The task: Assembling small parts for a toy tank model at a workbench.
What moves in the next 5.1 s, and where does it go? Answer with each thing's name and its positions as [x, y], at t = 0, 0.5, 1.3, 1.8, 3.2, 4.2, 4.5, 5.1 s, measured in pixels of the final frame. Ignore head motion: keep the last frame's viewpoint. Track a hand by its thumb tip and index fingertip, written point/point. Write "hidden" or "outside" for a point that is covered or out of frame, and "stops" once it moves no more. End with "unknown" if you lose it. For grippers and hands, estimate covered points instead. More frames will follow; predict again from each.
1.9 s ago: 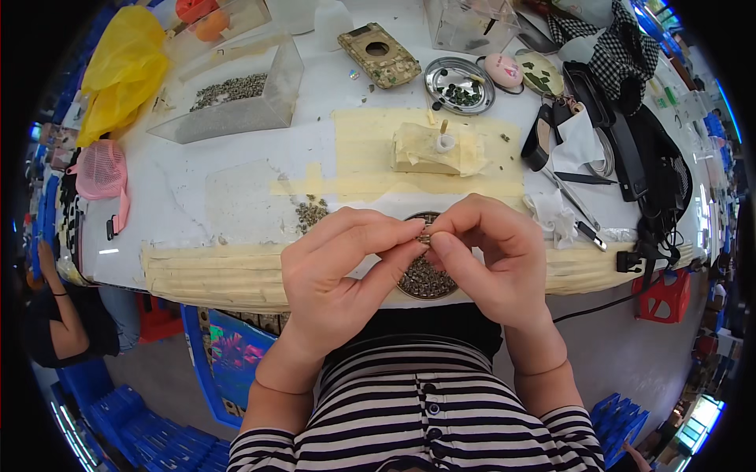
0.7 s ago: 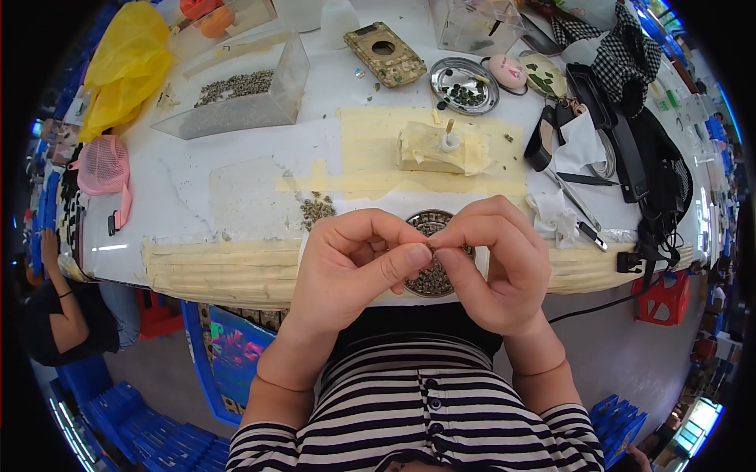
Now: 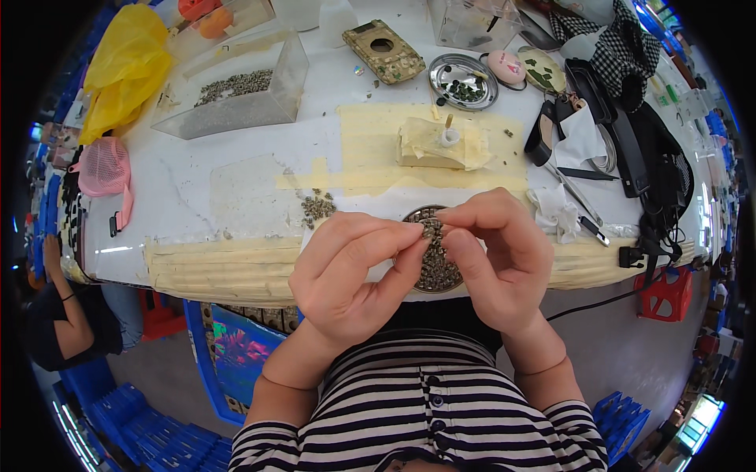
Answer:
small olive tank model part: [425, 234] [427, 234] [428, 234] [425, 226] [423, 212] stops
glue applicator needle with tan handle: [449, 122] [449, 122] [449, 122] [449, 122] [476, 182] [472, 184] [500, 154] [471, 180]
left hand: [408, 238]/[410, 228] [415, 242]/[415, 227] [415, 243]/[415, 228] [411, 238]/[409, 220] [410, 221]/[408, 209] stops
right hand: [443, 238]/[438, 218] [442, 245]/[429, 226] [445, 244]/[431, 229] [446, 240]/[437, 222] [479, 177]/[486, 172] [473, 175]/[483, 175] [503, 147]/[511, 149] [472, 166]/[483, 170]

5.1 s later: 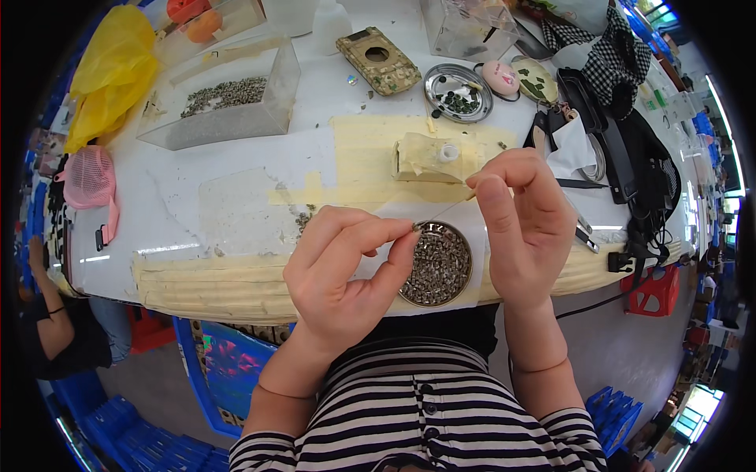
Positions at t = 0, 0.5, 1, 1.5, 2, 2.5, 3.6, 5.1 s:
small olive tank model part: [417, 228] [418, 226] [416, 226] [417, 236] [416, 236] [417, 237] [415, 234] [427, 241]
glue applicator needle with tan handle: [469, 197] [466, 196] [461, 145] stops
right hand: [470, 183]/[480, 186] [466, 183]/[478, 185] [475, 136]/[486, 134] [426, 239]/[426, 235] [419, 258]/[413, 235] [425, 254]/[419, 229] [428, 268]/[425, 234] [433, 255]/[438, 235]

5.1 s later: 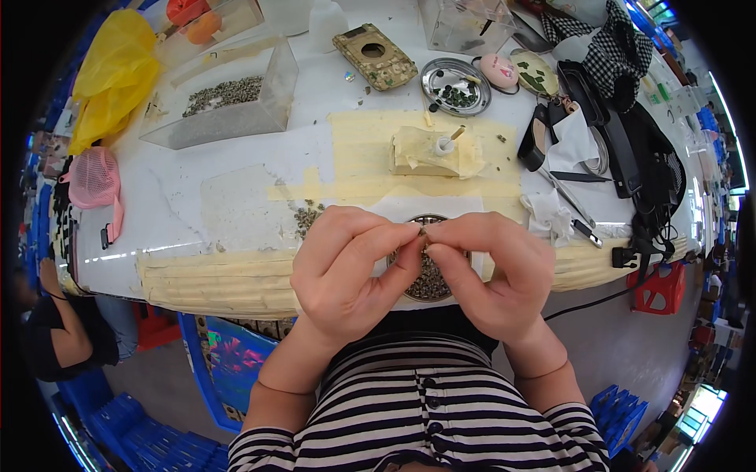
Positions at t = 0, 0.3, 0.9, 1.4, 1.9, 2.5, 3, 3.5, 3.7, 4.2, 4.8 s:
right hand: [430, 249]/[435, 228] [422, 249]/[424, 220] [420, 249]/[424, 226] [424, 245]/[429, 226] [419, 256]/[420, 235] [426, 252]/[431, 223] [419, 258]/[421, 235] [432, 243]/[434, 233] [439, 238]/[435, 241] [446, 240]/[442, 219] [436, 244]/[423, 228]

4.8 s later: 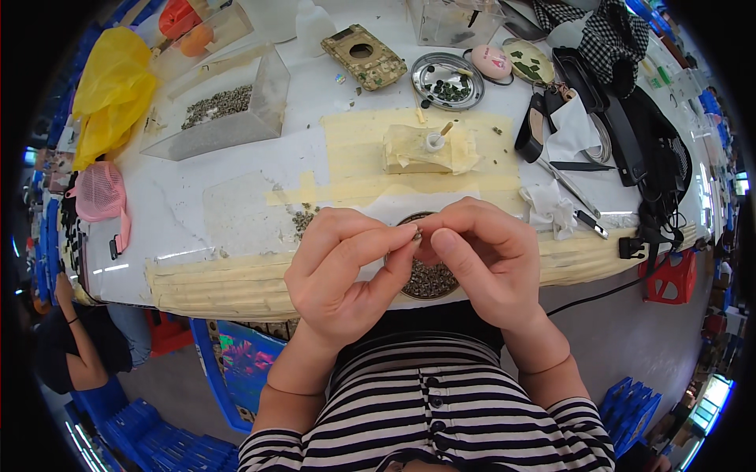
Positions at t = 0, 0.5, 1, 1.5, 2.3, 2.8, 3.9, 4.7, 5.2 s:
small olive tank model part: [417, 235] [415, 230] [405, 220] [406, 220] [410, 220] [412, 220] [396, 222] stops
glue applicator needle with tan handle: [446, 129] [446, 129] [445, 124] [464, 193] [444, 202] [447, 198] [444, 130] stops
left hand: [404, 240]/[406, 226] [400, 240]/[399, 224] [398, 232]/[392, 215] [400, 232]/[394, 215] unknown
right hand: [431, 241]/[417, 226] [449, 226]/[440, 206] [450, 135]/[462, 125] [469, 186]/[468, 177] [464, 196]/[456, 186] [467, 186]/[457, 184] [411, 251]/[402, 220] [413, 248]/[407, 219] [413, 252]/[405, 226]

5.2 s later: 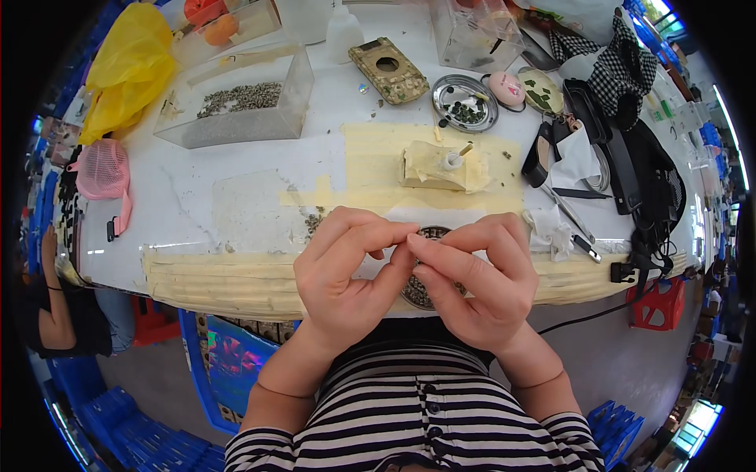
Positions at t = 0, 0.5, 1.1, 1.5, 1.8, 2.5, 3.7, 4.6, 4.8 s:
small olive tank model part: [412, 237] [432, 241] [433, 245] [440, 266] [445, 264] [432, 259] [435, 237] [427, 240] [428, 238]
left hand: [408, 242]/[410, 226] [419, 249]/[421, 234] [418, 256]/[426, 243] [427, 272]/[432, 263] [426, 271]/[433, 260] [419, 267]/[419, 257] [419, 244]/[425, 230] stops
right hand: [424, 263]/[422, 237] [430, 255]/[440, 238] [438, 250]/[439, 245] [443, 270]/[449, 261] [448, 276]/[452, 257] [440, 269]/[445, 252] [441, 244]/[447, 235] [433, 257]/[432, 228] [435, 262]/[431, 234]

